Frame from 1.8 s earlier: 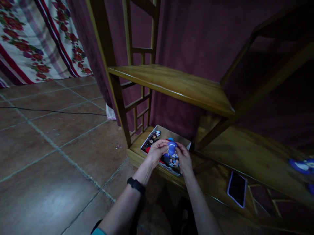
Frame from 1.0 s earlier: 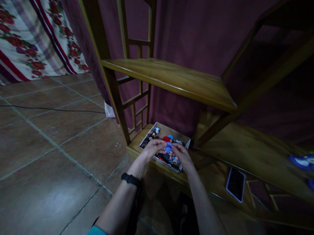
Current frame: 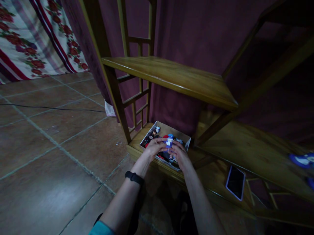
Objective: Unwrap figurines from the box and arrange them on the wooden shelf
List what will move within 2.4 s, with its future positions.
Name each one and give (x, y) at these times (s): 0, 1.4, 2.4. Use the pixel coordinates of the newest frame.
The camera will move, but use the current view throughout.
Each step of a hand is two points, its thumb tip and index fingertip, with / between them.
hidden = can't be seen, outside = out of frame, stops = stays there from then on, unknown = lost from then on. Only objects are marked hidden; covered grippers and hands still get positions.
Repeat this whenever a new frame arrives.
small white figurine on purple base: (169, 142) (172, 150) (178, 198)
left hand: (169, 146)/(169, 141) (172, 157)/(171, 148) (182, 208)/(177, 197)
right hand: (172, 146)/(172, 142) (175, 155)/(174, 150) (182, 209)/(179, 198)

